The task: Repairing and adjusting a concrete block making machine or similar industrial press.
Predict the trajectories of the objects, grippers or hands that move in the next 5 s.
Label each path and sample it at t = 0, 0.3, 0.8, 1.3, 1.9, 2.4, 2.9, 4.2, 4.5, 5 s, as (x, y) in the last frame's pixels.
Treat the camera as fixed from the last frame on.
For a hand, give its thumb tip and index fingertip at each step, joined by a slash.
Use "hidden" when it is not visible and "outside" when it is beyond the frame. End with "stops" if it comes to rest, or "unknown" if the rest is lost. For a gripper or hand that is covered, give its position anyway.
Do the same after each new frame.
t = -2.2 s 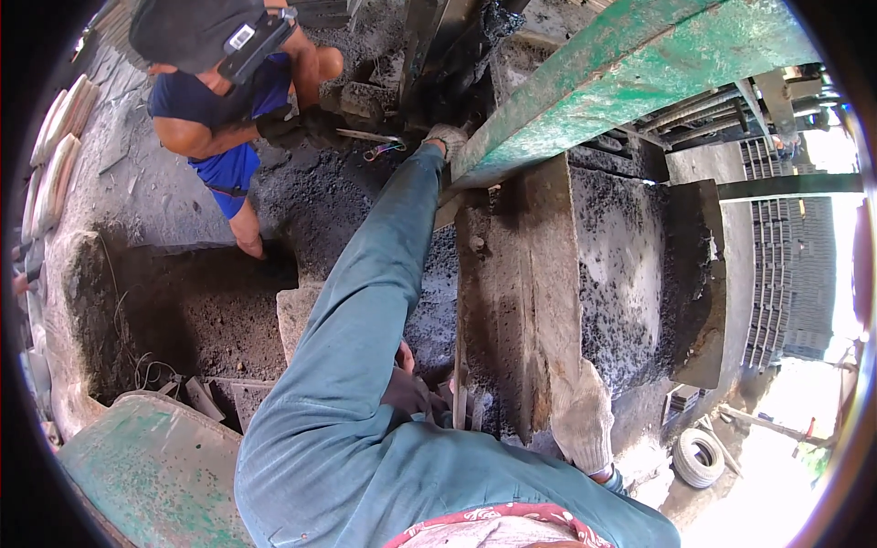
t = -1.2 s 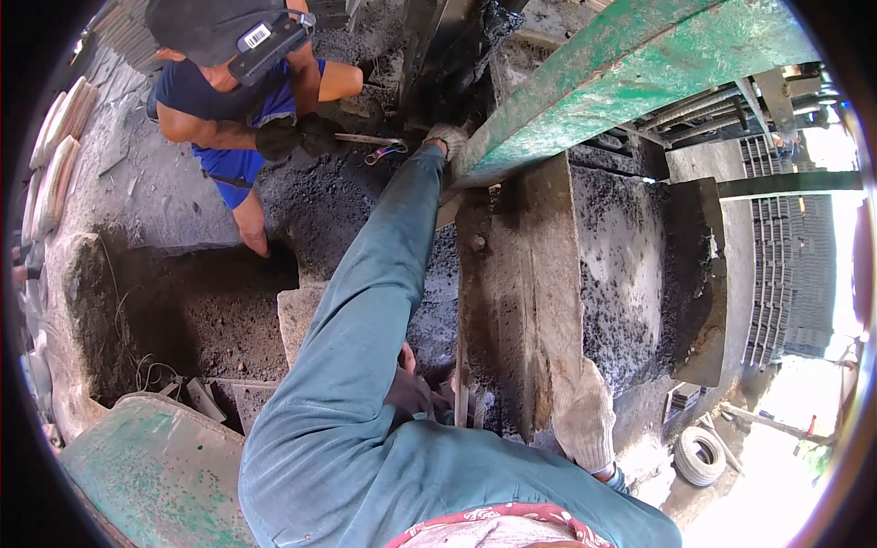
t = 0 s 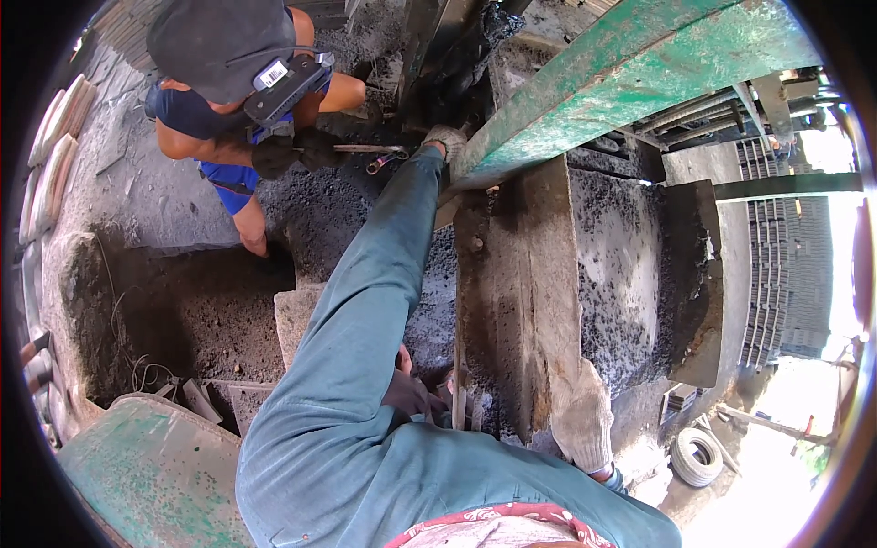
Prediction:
long silver combination wrench: hidden hidden hidden hidden (451, 129) (442, 152) (447, 151) (440, 153) (445, 130) (444, 126)
left hand: (466, 142)/(461, 139) (468, 144)/(463, 140) (467, 138)/(458, 138) (446, 142)/(444, 148) (447, 143)/(446, 136) (431, 186)/(426, 186) (429, 184)/(423, 178) (421, 179)/(425, 176) (432, 150)/(432, 145) (427, 151)/(429, 153)

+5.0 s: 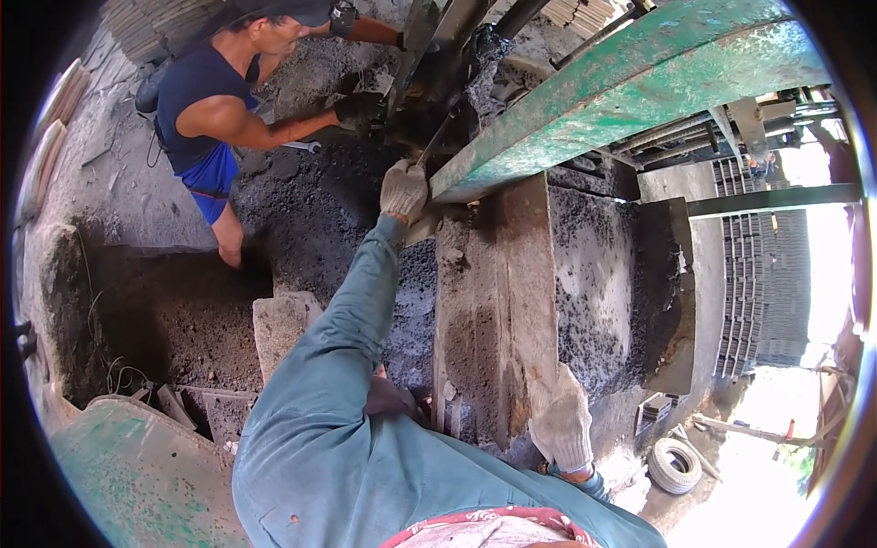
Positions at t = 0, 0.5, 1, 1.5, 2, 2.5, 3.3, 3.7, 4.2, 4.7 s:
long silver combination wrench: (432, 142) (331, 179) (385, 103) (408, 106) (406, 99) (421, 98) (410, 104) stops
left hand: (414, 166)/(415, 168) (320, 231)/(329, 228) (360, 115)/(350, 122) (384, 104)/(365, 98) (370, 80)/(362, 73) (389, 84)/(372, 69) (379, 99)/(365, 104) (364, 108)/(358, 110) (367, 110)/(361, 114) (376, 105)/(364, 116)

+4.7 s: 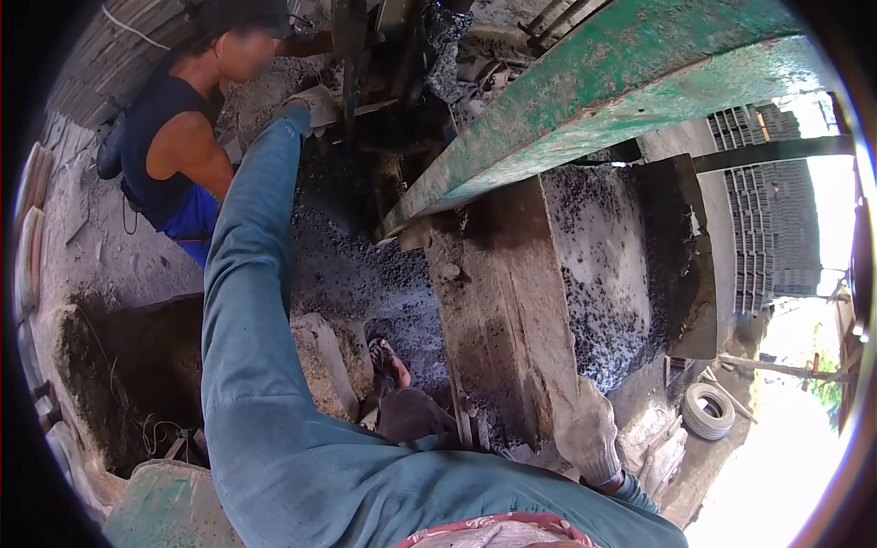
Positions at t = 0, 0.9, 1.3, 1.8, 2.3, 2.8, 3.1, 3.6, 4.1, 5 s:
left hand: (334, 111)/(324, 126) (340, 122)/(346, 124) (339, 120)/(332, 123) (333, 122)/(327, 122) (326, 123)/(328, 121) (309, 121)/(315, 120) (303, 121)/(313, 116) (310, 123)/(316, 119) (309, 126)/(313, 121) (317, 121)/(318, 117)

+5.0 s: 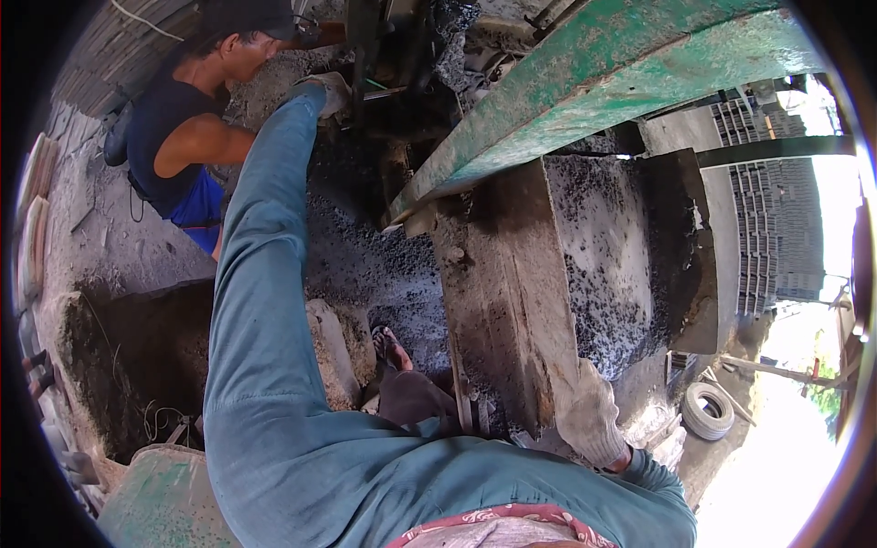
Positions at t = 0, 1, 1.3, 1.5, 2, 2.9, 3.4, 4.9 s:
long silver combination wrench: (377, 93) (370, 91) (362, 96) hidden hidden hidden (355, 93) (376, 94)
left hand: (326, 110)/(328, 106) (331, 102)/(325, 100) (336, 95)/(333, 91) (336, 102)/(346, 91) (323, 91)/(321, 82) (312, 97)/(310, 92) (331, 103)/(325, 92) (333, 103)/(326, 101)
right hand: (557, 380)/(569, 367) (557, 379)/(563, 363) (554, 378)/(559, 361) (553, 375)/(557, 360) (546, 377)/(549, 358) (537, 427)/(565, 395) (541, 423)/(564, 389) (547, 423)/(565, 398)

